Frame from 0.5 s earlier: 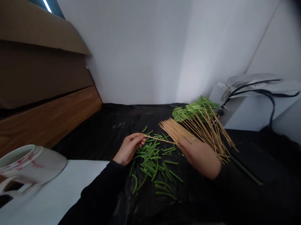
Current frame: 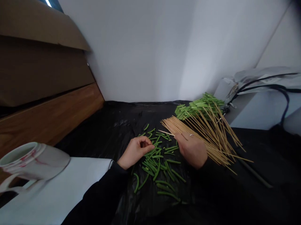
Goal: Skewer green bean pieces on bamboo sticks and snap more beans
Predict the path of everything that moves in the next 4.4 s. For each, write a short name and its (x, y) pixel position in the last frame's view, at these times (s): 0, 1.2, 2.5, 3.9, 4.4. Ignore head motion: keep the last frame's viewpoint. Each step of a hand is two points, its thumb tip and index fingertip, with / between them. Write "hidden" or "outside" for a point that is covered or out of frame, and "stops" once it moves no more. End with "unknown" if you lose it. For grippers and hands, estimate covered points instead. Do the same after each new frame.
bamboo skewer: (170, 134) (165, 140) (164, 142) (163, 146) (164, 146)
left hand: (155, 146)/(151, 148) (149, 136)/(149, 137) (150, 138)/(149, 136) (152, 141)/(151, 138) (154, 141)/(153, 139)
right hand: (178, 139)/(177, 139) (174, 144)/(168, 140) (173, 147)/(166, 141) (172, 150)/(167, 153) (172, 149)/(169, 154)

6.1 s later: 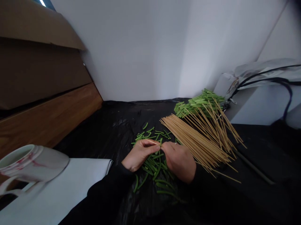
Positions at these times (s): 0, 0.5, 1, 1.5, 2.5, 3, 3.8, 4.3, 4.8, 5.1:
bamboo skewer: (159, 144) (160, 144) (163, 139) (170, 134) (167, 137) (163, 142) (163, 143) stops
green bean piece: (160, 143) (155, 139) (158, 137) (166, 132) (162, 135) (158, 139) (158, 140) (158, 142) stops
left hand: (161, 149)/(160, 147) (155, 142)/(154, 141) (153, 138)/(153, 135) (148, 139)/(148, 140) (146, 141)/(148, 139) (146, 136)/(147, 132) (145, 135)/(147, 133) (147, 137)/(149, 136) (148, 138)/(150, 137) (149, 139)/(151, 138)
right hand: (166, 149)/(164, 155) (165, 147)/(165, 151) (169, 143)/(169, 146) (176, 139)/(177, 143) (172, 141)/(172, 144) (170, 145)/(168, 147) (170, 146)/(168, 148) (172, 148)/(169, 151) stops

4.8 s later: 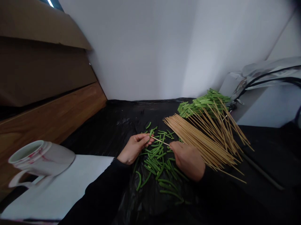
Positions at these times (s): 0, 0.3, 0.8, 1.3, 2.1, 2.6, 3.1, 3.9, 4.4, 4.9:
bamboo skewer: (166, 144) (167, 144) (166, 144) (167, 145) (166, 146) (166, 147) (166, 146) (165, 146) (164, 147) (177, 130)
green bean piece: (162, 142) (163, 142) (162, 142) (163, 142) (163, 143) (162, 144) (162, 144) (161, 144) (161, 143) (173, 128)
green bean piece: (150, 136) (151, 136) (151, 135) (151, 136) (153, 137) (155, 138) (155, 139) (157, 140) (158, 141) (171, 125)
left hand: (152, 137)/(154, 136) (153, 138)/(155, 137) (152, 137)/(152, 136) (153, 139)/(153, 138) (155, 140)/(155, 141) (156, 142)/(156, 144) (157, 143)/(157, 144) (158, 144)/(159, 146) (158, 145)/(158, 146) (171, 156)/(169, 156)
right hand: (174, 148)/(173, 152) (174, 147)/(174, 152) (172, 147)/(172, 153) (172, 147)/(172, 153) (171, 148)/(172, 154) (171, 149)/(170, 155) (170, 148)/(169, 155) (169, 149)/(169, 155) (169, 149)/(168, 155) (182, 135)/(178, 137)

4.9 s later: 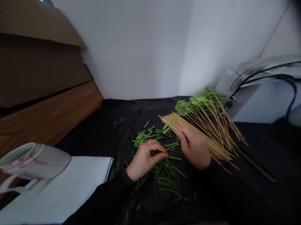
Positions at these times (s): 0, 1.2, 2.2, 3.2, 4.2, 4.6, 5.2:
bamboo skewer: (174, 128) (176, 126) (164, 140) (165, 140) (164, 142) stops
green bean piece: (171, 126) (172, 123) (160, 138) (160, 137) (160, 140) stops
green bean piece: (168, 123) (169, 121) (157, 137) (157, 136) (156, 138) stops
green bean piece: hidden (163, 146) (146, 131) (146, 130) (148, 133) (150, 134) (152, 135)
left hand: (169, 154)/(167, 154) (160, 145)/(162, 145) (146, 133)/(147, 130) (146, 133)/(146, 131) (149, 135)/(150, 134) (150, 136)/(152, 136) (152, 137)/(153, 138)
right hand: (179, 133)/(176, 135) (180, 132)/(177, 133) (169, 143)/(167, 145) (169, 143)/(167, 146) (169, 145)/(167, 150) stops

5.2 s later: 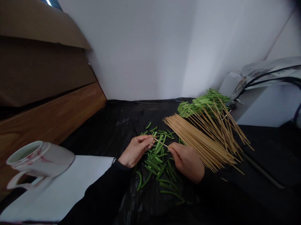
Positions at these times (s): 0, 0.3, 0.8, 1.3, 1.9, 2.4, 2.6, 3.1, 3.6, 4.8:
bamboo skewer: (166, 146) (165, 146) (171, 138) (169, 139) (168, 139) (167, 142) (167, 142) (166, 143) (166, 144) (165, 146)
green bean piece: (162, 144) (162, 143) (166, 136) (164, 137) (165, 137) (163, 140) (163, 140) (163, 141) (162, 142) (162, 144)
green bean piece: (159, 142) (159, 141) (163, 134) (162, 135) (161, 135) (160, 138) (160, 138) (160, 139) (159, 140) (159, 142)
green bean piece: (155, 136) (157, 140) (162, 133) (160, 134) (159, 134) (158, 137) (158, 137) (158, 138) (158, 139) (157, 141)
left hand: (155, 139)/(156, 139) (159, 141)/(158, 143) (146, 134)/(147, 133) (150, 146)/(148, 146) (150, 139)/(149, 140) (148, 135)/(149, 132) (148, 135)/(149, 132) (149, 134)/(150, 132) (150, 136)/(151, 134) (155, 139)/(156, 142)
right hand: (171, 148)/(169, 154) (169, 149)/(168, 154) (175, 143)/(173, 144) (174, 143)/(173, 146) (174, 143)/(172, 146) (172, 145)/(170, 148) (171, 146)/(170, 149) (171, 146)/(171, 151) (171, 148)/(170, 153) (170, 149)/(170, 155)

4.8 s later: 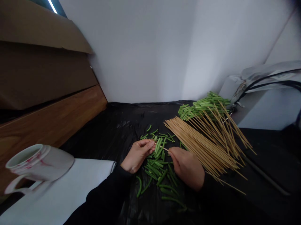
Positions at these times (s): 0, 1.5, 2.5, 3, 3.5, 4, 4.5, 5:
bamboo skewer: (166, 149) (170, 138) (169, 139) (167, 142) stops
green bean piece: (162, 147) (162, 133) (161, 135) (158, 138) (157, 140) stops
green bean piece: (159, 146) (160, 131) (158, 133) (155, 136) (155, 138) stops
green bean piece: (158, 144) (158, 130) (156, 131) (153, 135) (153, 137) stops
green bean piece: (156, 143) (156, 129) (154, 130) (152, 134) (151, 136) stops
left hand: (156, 142)/(156, 145) (155, 153)/(155, 153) (153, 146)/(153, 144) (146, 136)/(147, 132) stops
right hand: (171, 153)/(171, 159) (177, 144)/(175, 145) (176, 145)/(174, 146) (175, 148)/(170, 148) stops

